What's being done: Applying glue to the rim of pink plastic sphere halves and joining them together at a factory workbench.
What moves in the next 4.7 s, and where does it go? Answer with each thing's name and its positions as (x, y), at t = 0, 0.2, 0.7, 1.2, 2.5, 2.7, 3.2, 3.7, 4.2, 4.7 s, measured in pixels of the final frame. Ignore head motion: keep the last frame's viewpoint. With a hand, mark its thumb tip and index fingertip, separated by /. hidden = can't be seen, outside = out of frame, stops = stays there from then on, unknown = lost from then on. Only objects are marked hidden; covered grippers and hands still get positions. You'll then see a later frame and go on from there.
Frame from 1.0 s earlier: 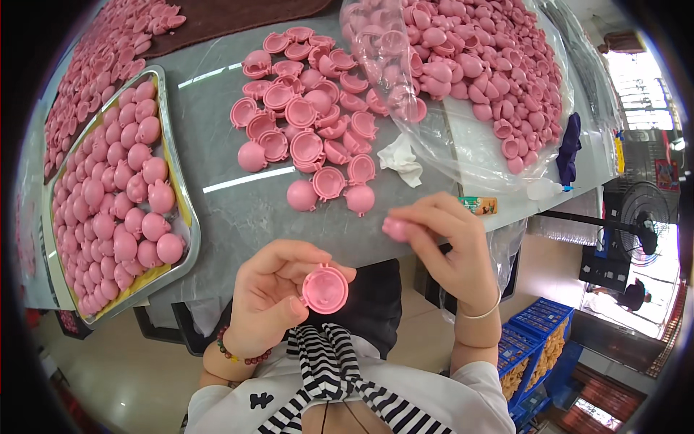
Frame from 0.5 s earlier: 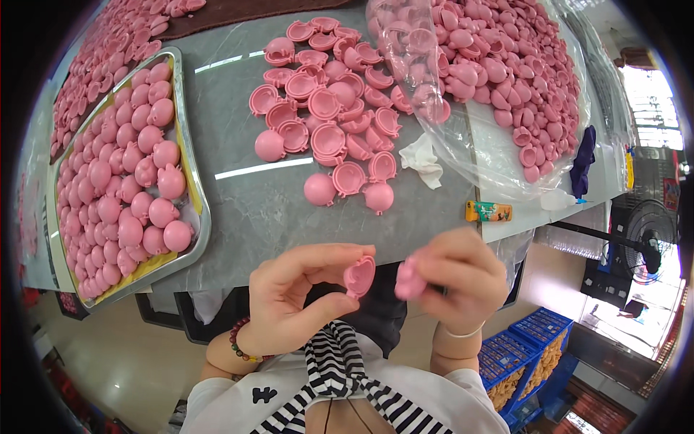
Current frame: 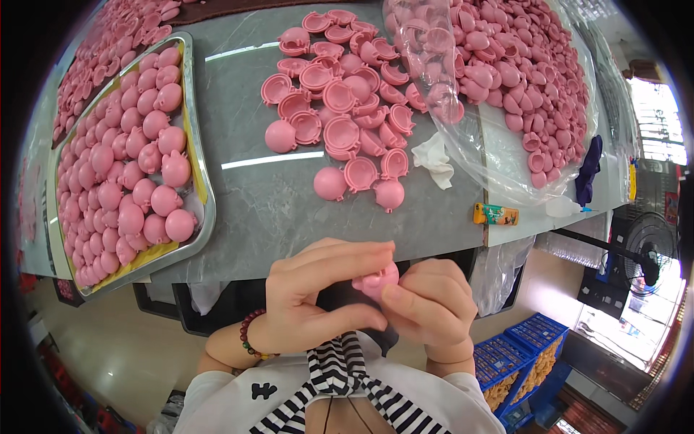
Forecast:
pink plastic sphere half: (374, 279) (372, 287) (342, 312) (331, 313) hidden hidden hidden hidden hidden hidden
small pink plastic shell piece: (380, 285) (373, 293) (329, 302) hidden hidden hidden hidden hidden hidden hidden
pink plastic sphere half: (330, 183) (330, 183) (330, 183) (330, 183) (376, 284) (373, 281) (367, 283) (358, 284) (348, 294) (366, 287)
glue bottle with blue nozzle: (562, 207) (562, 207) (562, 207) (561, 202) (474, 346) (460, 351) (450, 338) (453, 339) (563, 213) hidden
left hand: (378, 313)/(381, 257) (377, 312)/(379, 263) (314, 352)/(363, 280) (322, 354)/(354, 300) (364, 316)/(371, 249) (357, 308)/(362, 244) (355, 312)/(359, 256) (354, 312)/(356, 265) (330, 308)/(344, 259) (365, 313)/(365, 270)
right hand: (383, 294)/(384, 285) (376, 302)/(381, 298) (481, 280)/(493, 277) (556, 205)/(566, 204) (468, 408)/(467, 315) (452, 412)/(449, 309) (454, 406)/(449, 298) (454, 405)/(444, 296) (566, 220)/(579, 217) (552, 178)/(572, 173)

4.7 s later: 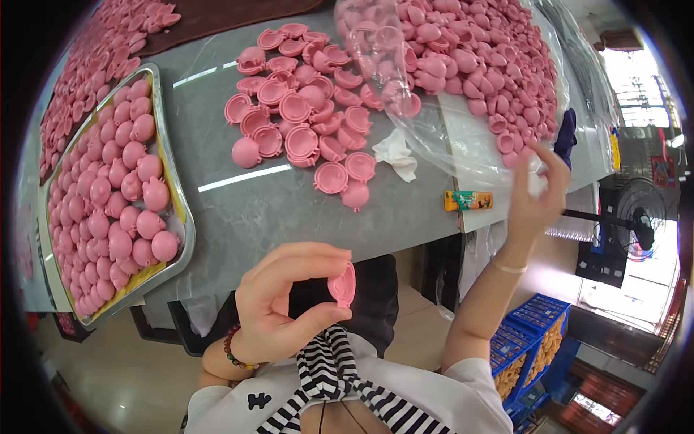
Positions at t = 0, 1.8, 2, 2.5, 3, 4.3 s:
pink plastic sphere half: (342, 284) (356, 281) (355, 291) (352, 296) (319, 303) hidden
glue bottle with blue nozzle: hidden (529, 182) (529, 182) (529, 182) (529, 182) (488, 253)
small pink plastic shell piece: hidden (368, 279) (364, 291) (355, 301) (309, 292) hidden
pink plastic sphere half: (246, 152) (246, 152) (246, 152) (246, 152) (246, 152) (271, 175)
left hand: (345, 310)/(337, 267) (355, 302)/(358, 258) (361, 314)/(362, 258) (361, 315)/(365, 276) (287, 335)/(349, 275) (266, 194)/(256, 166)
right hand: (523, 156)/(543, 147) (371, 285)/(378, 260) (359, 296)/(371, 273) (354, 305)/(368, 299) (567, 227)/(574, 229) (508, 260)/(507, 230)

